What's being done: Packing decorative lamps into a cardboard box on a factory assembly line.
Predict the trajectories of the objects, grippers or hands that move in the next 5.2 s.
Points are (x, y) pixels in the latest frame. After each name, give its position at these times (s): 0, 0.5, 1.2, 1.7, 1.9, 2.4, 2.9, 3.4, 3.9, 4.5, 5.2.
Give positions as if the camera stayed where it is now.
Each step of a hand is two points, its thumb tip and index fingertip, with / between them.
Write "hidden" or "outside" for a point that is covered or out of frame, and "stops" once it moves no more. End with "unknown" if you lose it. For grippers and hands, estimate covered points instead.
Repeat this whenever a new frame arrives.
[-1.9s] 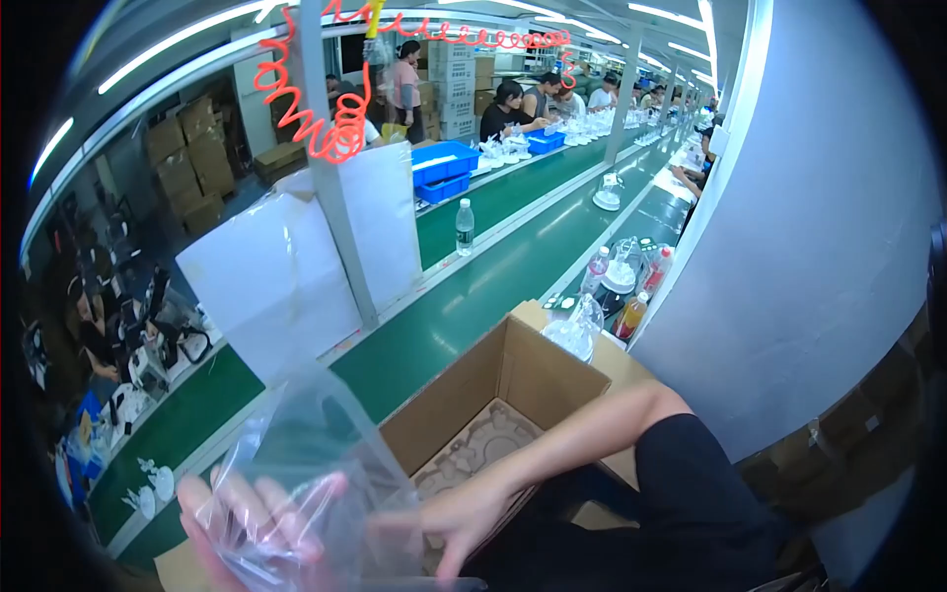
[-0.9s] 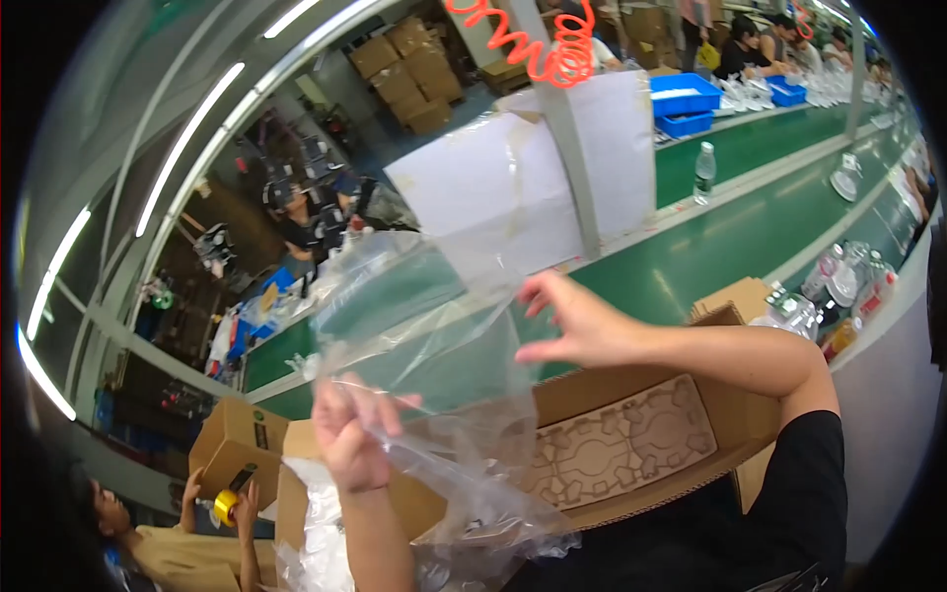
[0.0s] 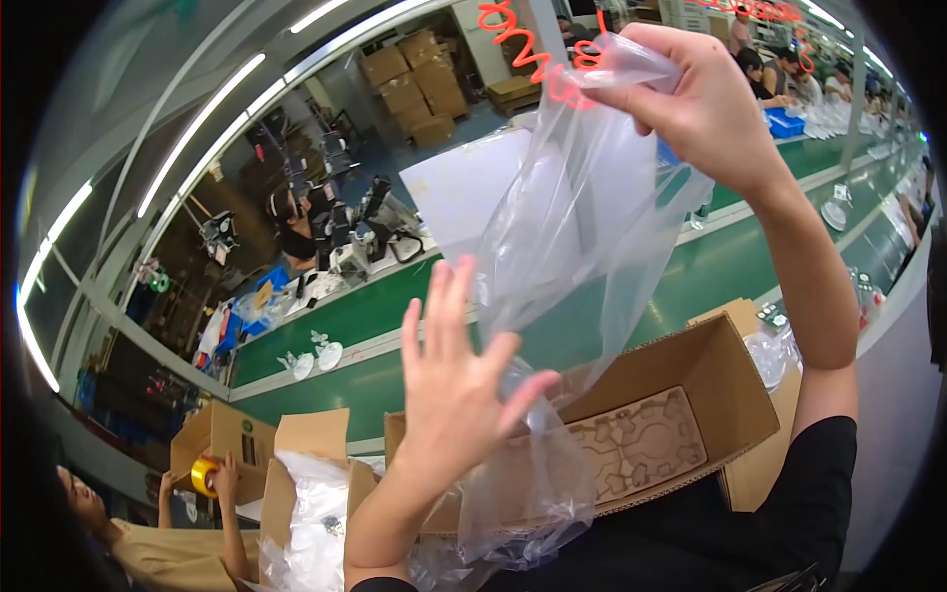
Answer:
clear plastic bag: (570, 281) (576, 266) (572, 261) (614, 432) (615, 436) (632, 450) (599, 465) (600, 461) (588, 469) (598, 472) (588, 463)
left hand: (546, 375)/(511, 355) (449, 374)/(427, 370) (305, 345)/(299, 294) (437, 528)/(471, 508) (424, 516)/(452, 488) (499, 530)/(514, 496) (485, 507)/(470, 443) (496, 511)/(484, 469) (491, 492)/(491, 471) (507, 525)/(502, 520) (548, 483)/(545, 482)
right hand: (594, 91)/(614, 90) (734, 47)/(735, 48) (829, 130)/(821, 134) (790, 398)/(794, 393) (787, 420)/(789, 404) (694, 440)/(676, 399) (682, 453)/(647, 408) (646, 461)/(603, 423) (626, 481)/(581, 446) (584, 483)/(569, 456) (652, 434)/(649, 426)

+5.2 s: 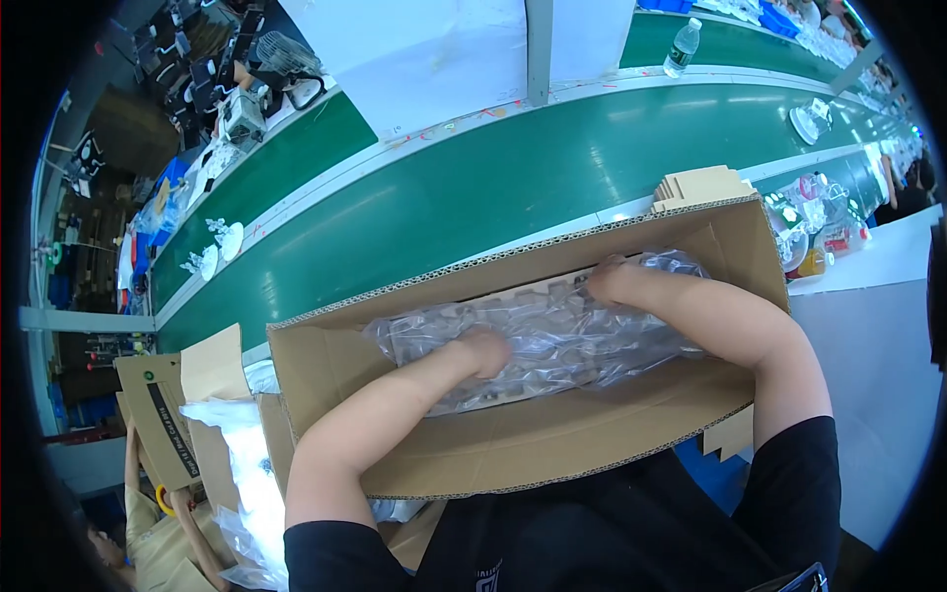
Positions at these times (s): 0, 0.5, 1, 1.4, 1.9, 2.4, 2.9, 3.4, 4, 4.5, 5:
clear plastic bag: (540, 337) (537, 332) (539, 328) (540, 329) (532, 328) (508, 342) (499, 357) (541, 332) (547, 327) (545, 334) (545, 334)
left hand: (495, 364)/(491, 362) (488, 347)/(505, 320) (460, 344)/(476, 311) (462, 347)/(468, 319) (484, 392)/(481, 377) (435, 381)/(434, 372) (410, 409)/(406, 400) (492, 400)/(499, 399) (485, 386)/(473, 376) (446, 396)/(432, 375) (524, 393)/(534, 362)
right hand: (616, 305)/(610, 293) (642, 299)/(636, 281) (640, 348)/(630, 332) (677, 361)/(673, 363) (637, 311)/(632, 307) (625, 325)/(615, 315) (545, 342)/(528, 331) (848, 181)/(841, 163) (815, 222)/(824, 201) (785, 212)/(799, 219) unknown

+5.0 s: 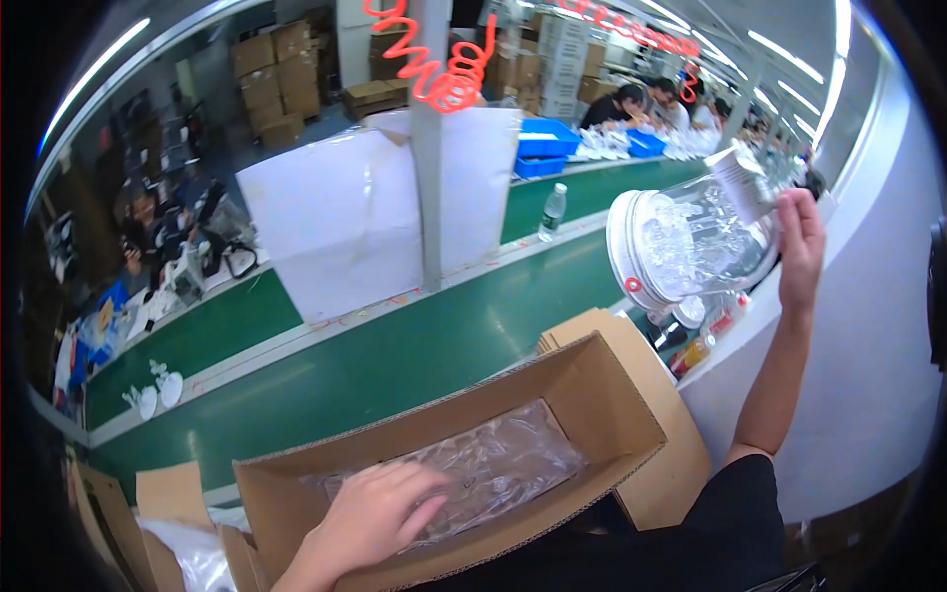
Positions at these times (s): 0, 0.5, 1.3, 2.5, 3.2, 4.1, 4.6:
clear dome lamp with white base and green tag: (688, 241) (433, 416) (409, 442) (350, 538) (379, 517) (371, 518) (368, 516)
left hand: (438, 503)/(441, 482) (440, 502)/(434, 468) (493, 551)/(478, 528) outside/(238, 530) (354, 566)/(350, 555) (297, 563)/(304, 539) (303, 561)/(303, 539)
right hand: (783, 198)/(776, 201) (499, 270)/(517, 273) (422, 272)/(413, 310) (331, 548)/(319, 515) (377, 528)/(371, 506) (372, 527)/(368, 511) (361, 526)/(364, 511)

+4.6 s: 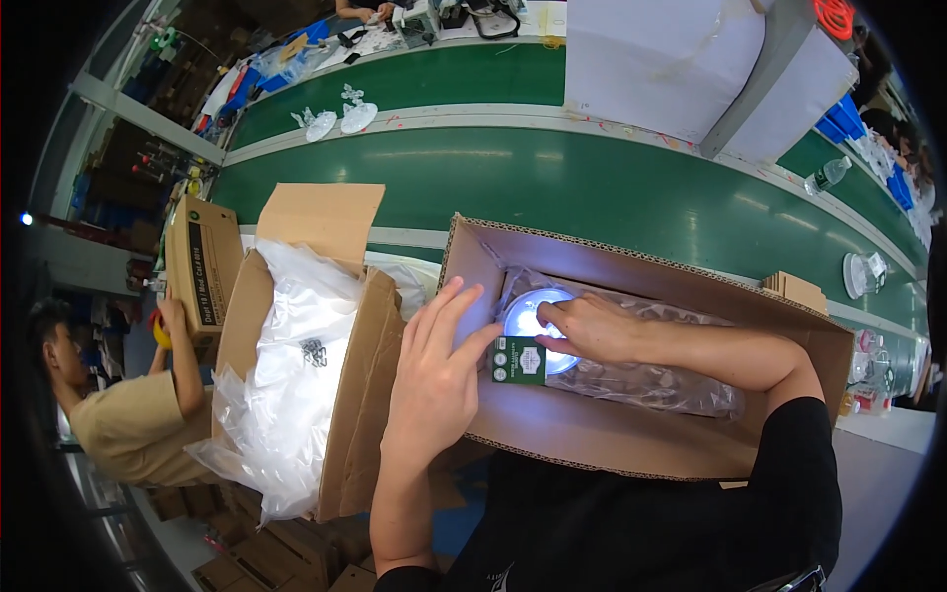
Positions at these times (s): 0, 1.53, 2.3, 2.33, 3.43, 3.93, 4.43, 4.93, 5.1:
long open cardboard box: (629, 358) (629, 358) (652, 356) (656, 359) (712, 348) (718, 355) stops
clear dome lamp with white base and green tag: (540, 329) (551, 349) stops
left hand: (471, 355)/(492, 329) (468, 349)/(493, 328) (471, 334)/(492, 309) (471, 333)/(491, 309) (587, 278)/(592, 243) (598, 276)/(595, 253) (600, 279)/(597, 257) (594, 280)/(595, 260) (592, 277)/(593, 261)
right hand: (542, 340)/(552, 324) (664, 346)/(648, 319) (720, 280)/(735, 261) (722, 281)/(736, 261) (705, 290)/(713, 263) (704, 294)/(715, 268) stops

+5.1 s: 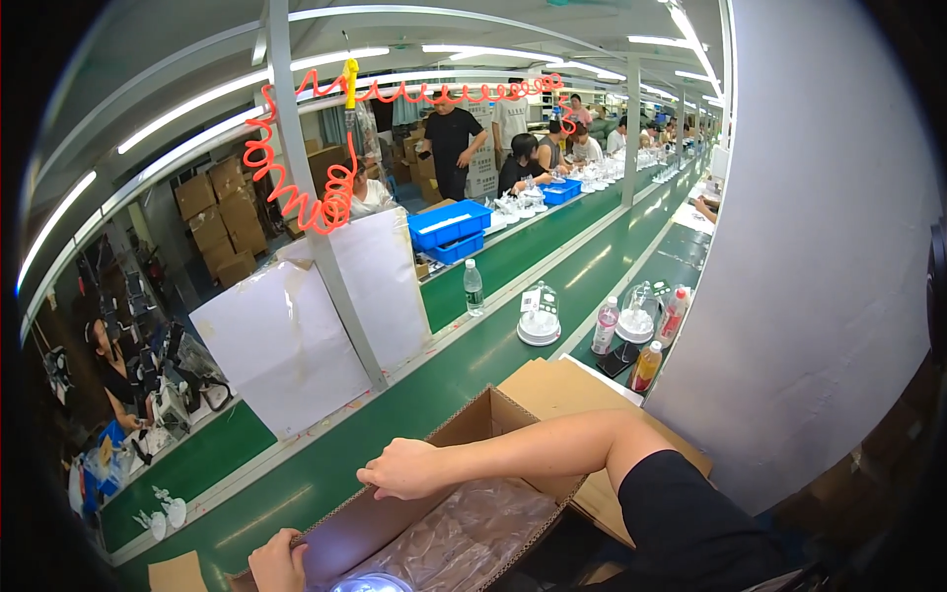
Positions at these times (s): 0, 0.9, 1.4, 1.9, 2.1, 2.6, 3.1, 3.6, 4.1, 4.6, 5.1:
long open cardboard box: (436, 514) (426, 557) (422, 563) (424, 557) (428, 554) (434, 535) (439, 529) (439, 524) (442, 518) (419, 542) (419, 542)
clear dome lamp with white base and green tag: (539, 315) (539, 315) (539, 315) (539, 315) (539, 315) (539, 315) (519, 336) (514, 343) (503, 337) (427, 333) (382, 532)
left hand: (301, 543)/(298, 534) (309, 553)/(304, 545) (311, 553)/(305, 543) (311, 554)/(306, 544) (316, 560)/(307, 551) (315, 558)/(303, 548) (315, 564)/(302, 550) (304, 554)/(299, 545) (319, 554)/(307, 541) (286, 512)/(256, 470) (353, 538)/(291, 495)
right hand: (381, 499)/(379, 476) (413, 556)/(400, 546) (521, 497)/(516, 492) (501, 506)/(496, 498) (461, 520)/(447, 512) (538, 340)/(537, 339) (533, 327)/(527, 310) (511, 321)/(511, 302) (505, 314)/(502, 305) (398, 270)/(405, 248) (321, 504)/(327, 457)

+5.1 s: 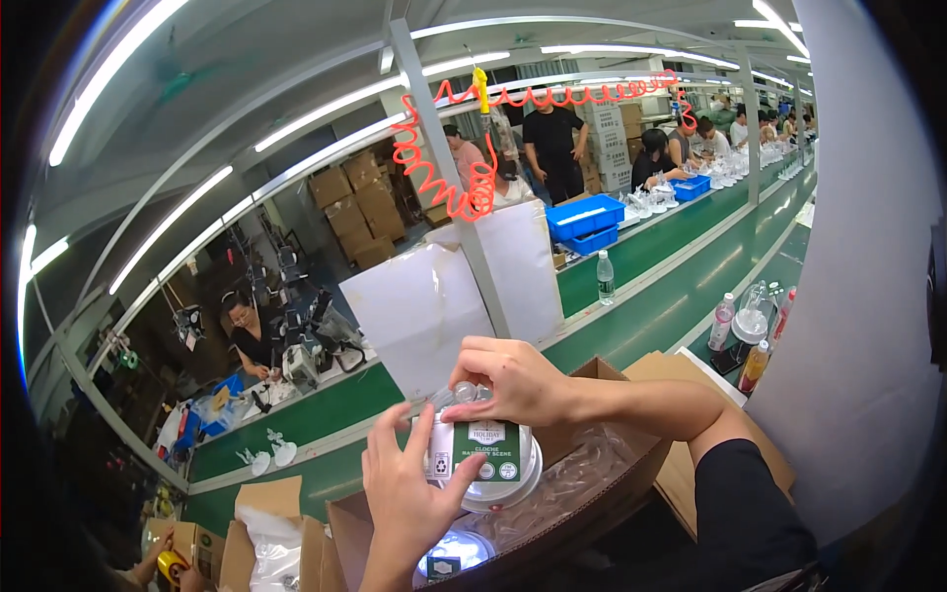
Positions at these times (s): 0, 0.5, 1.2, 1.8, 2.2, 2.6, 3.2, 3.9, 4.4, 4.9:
clear dome lamp with white base and green tag: (488, 451) (456, 470) (451, 465) (550, 383) (572, 346) (566, 364) (562, 384) (483, 482) (494, 508) (502, 519)
left hand: (463, 453)/(423, 411) (450, 479)/(396, 434) (419, 494)/(403, 468) (469, 462)/(442, 405) (467, 381)/(466, 353) (489, 393)/(509, 371) (473, 440)/(524, 421) (429, 538)/(439, 506) (431, 509)/(446, 495) (437, 515)/(449, 503)
right hand: (446, 419)/(460, 385) (406, 458)/(434, 416) (417, 446)/(436, 408) (581, 248)/(584, 272) (576, 227)/(579, 255) (544, 255)/(547, 285) (529, 258)/(534, 285) (463, 438)/(477, 428) (494, 498)/(493, 478) (508, 510)/(502, 493)

